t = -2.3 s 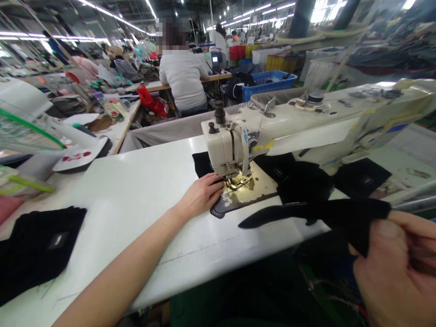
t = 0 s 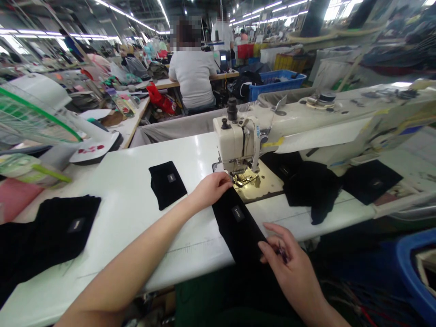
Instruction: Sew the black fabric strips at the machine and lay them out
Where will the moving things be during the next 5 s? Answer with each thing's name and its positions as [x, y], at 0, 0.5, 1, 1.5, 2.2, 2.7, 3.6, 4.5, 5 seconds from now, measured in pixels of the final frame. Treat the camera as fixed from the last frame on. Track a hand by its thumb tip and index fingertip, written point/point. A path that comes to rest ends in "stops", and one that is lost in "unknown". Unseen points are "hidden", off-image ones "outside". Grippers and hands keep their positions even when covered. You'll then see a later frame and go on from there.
black fabric strip with label: [238, 225] [235, 226] [234, 220] [234, 219] [234, 218] [233, 215] [229, 194] [221, 173] [213, 161]
black fabric strip with label: [313, 189] [313, 189] [313, 189] [313, 189] [313, 189] [313, 189] [313, 189] [325, 179] [339, 216]
small metal thread snips: [281, 252] [277, 265] [269, 259] [267, 257] [266, 255] [262, 254] [280, 219] hidden hidden
left hand: [230, 184]/[229, 188] [233, 189]/[233, 192] [233, 186]/[234, 187] [233, 186]/[234, 186] [233, 185]/[235, 186] [230, 189]/[234, 188] [245, 235]/[250, 227] [234, 204]/[240, 198] [231, 189]/[236, 186]
right hand: [262, 241]/[262, 227] [257, 254]/[253, 250] [262, 245]/[252, 242] [263, 244]/[254, 244] [262, 242]/[253, 241] [268, 243]/[253, 241] [285, 216]/[270, 202] [346, 176]/[344, 171] [361, 187]/[352, 188]

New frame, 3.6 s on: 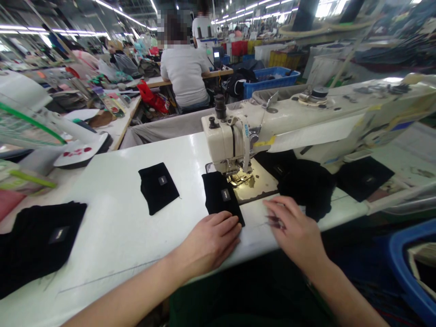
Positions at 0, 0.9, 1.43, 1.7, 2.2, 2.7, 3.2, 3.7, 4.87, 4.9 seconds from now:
black fabric strip with label: [221, 197] [213, 175] [205, 163] [203, 162] [203, 163] [170, 185] stops
black fabric strip with label: [308, 186] [318, 178] [333, 218] [324, 223] [279, 238] [241, 278] [228, 239] [224, 232] [225, 228] [225, 228]
small metal thread snips: [275, 221] hidden hidden hidden [304, 216] [305, 320] [270, 250] [272, 253] [269, 265] [268, 267]
left hand: [239, 239]/[244, 230] [228, 206]/[234, 200] [224, 191]/[229, 187] [224, 189]/[229, 186] [220, 190]/[225, 182] [218, 233]/[231, 214] [222, 216]/[218, 189] [217, 190]/[217, 186] [225, 186]/[226, 187] [225, 186]/[226, 187]
right hand: [280, 217]/[264, 203] [340, 175]/[338, 170] [354, 187]/[346, 188] [346, 192]/[335, 179] [278, 207]/[276, 200] [263, 281]/[244, 307] [246, 246]/[244, 234] [249, 245]/[250, 242] [258, 257]/[245, 251] [259, 256]/[244, 251]

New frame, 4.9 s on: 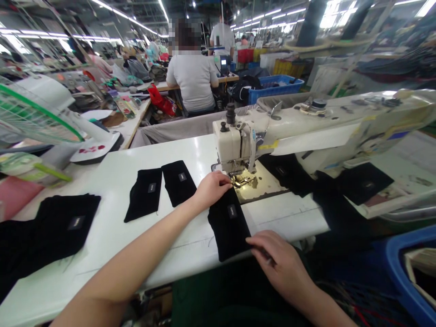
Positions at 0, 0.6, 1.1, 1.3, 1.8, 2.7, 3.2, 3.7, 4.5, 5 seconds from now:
black fabric strip with label: [229, 223] [230, 220] [229, 218] [229, 219] [228, 217] [226, 197] [222, 181] [213, 168] [209, 160] [209, 161]
small metal thread snips: [268, 260] [266, 263] [263, 260] [263, 259] [257, 254] hidden hidden [246, 214] [252, 222] [253, 220]
left hand: [230, 186]/[230, 186] [230, 186]/[231, 187] [231, 184]/[232, 185] [231, 183]/[231, 185] [229, 184]/[231, 183] [240, 240]/[247, 230] [236, 218]/[241, 210] [230, 197]/[235, 194] [228, 186]/[232, 183] [226, 185]/[230, 180]
right hand: [260, 250]/[246, 244] [262, 246]/[249, 243] [258, 242]/[248, 240] [260, 243]/[248, 241] [259, 243]/[247, 241] [263, 240]/[246, 231] [250, 216]/[240, 211] [249, 210]/[239, 204] [259, 218]/[244, 209] [261, 218]/[245, 210]

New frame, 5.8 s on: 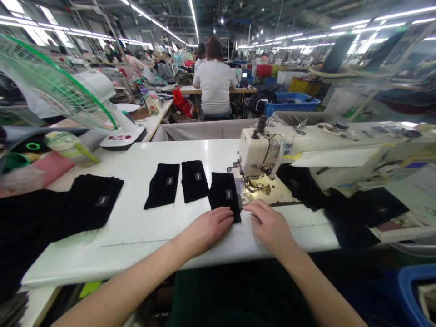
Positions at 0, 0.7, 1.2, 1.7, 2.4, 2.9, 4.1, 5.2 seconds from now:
black fabric strip with label: [163, 186] [163, 186] [163, 186] [171, 191] hidden hidden hidden hidden
black fabric strip with label: [194, 180] [192, 181] [185, 181] [181, 187] hidden hidden hidden hidden
black fabric strip with label: [224, 193] [199, 180] [185, 181] [171, 189] hidden hidden hidden hidden
stack of black labeled fabric pieces: [92, 202] [92, 202] [92, 202] [92, 202] [89, 216] [92, 233] [116, 236] [123, 237]
small metal thread snips: [242, 202] [191, 157] hidden hidden [99, 180] [114, 192] [150, 254] [155, 248]
left hand: [228, 226]/[235, 221] [196, 211]/[200, 211] [182, 206]/[180, 207] [159, 215]/[159, 213] [50, 237]/[45, 241] [66, 255]/[22, 232] [79, 275]/[82, 252] [77, 276]/[83, 249]
right hand: [255, 213]/[241, 208] [196, 163]/[197, 161] [181, 165]/[185, 161] [166, 176]/[171, 174] [85, 196]/[92, 193] [104, 210]/[94, 201] [147, 248]/[135, 260] [147, 256]/[123, 225]

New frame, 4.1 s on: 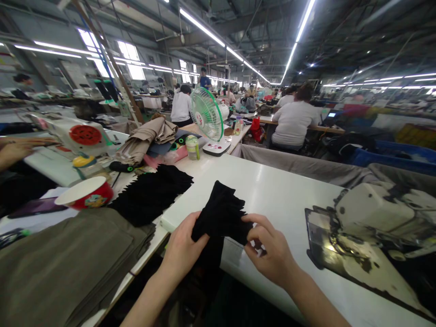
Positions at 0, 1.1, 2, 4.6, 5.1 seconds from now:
stack of black labeled fabric pieces: [221, 216] [229, 221] [226, 231] [177, 180] [177, 180]
small metal thread snips: [259, 248] [266, 247] [261, 248] hidden [274, 233]
left hand: [203, 230]/[205, 215] [206, 231]/[211, 215] [206, 243]/[217, 225] [183, 167]/[174, 158] [197, 168]/[187, 169]
right hand: [253, 241]/[252, 246] [252, 248]/[252, 215] [251, 254]/[249, 230] unknown

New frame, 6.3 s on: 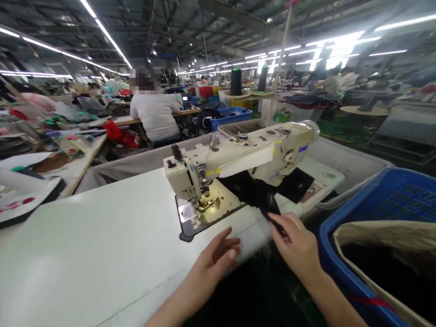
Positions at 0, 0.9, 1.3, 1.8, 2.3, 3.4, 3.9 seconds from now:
black fabric strip with label: [269, 204] [207, 269] [205, 273] [218, 291] [194, 268] [185, 269] [190, 263]
small metal thread snips: [282, 232] [258, 255] [254, 252] [246, 253] [242, 268] [235, 277] [235, 280]
left hand: [236, 248]/[235, 230] [186, 237]/[184, 237] [184, 231]/[182, 235] [220, 297]/[225, 285] [176, 248]/[178, 240] [185, 222]/[184, 221] [192, 218]/[190, 218]
right hand: [275, 224]/[267, 216] [239, 263]/[241, 261] [235, 260]/[238, 256] [227, 253]/[224, 247] [224, 279]/[226, 286] [219, 277]/[220, 274] [220, 278]/[218, 281]

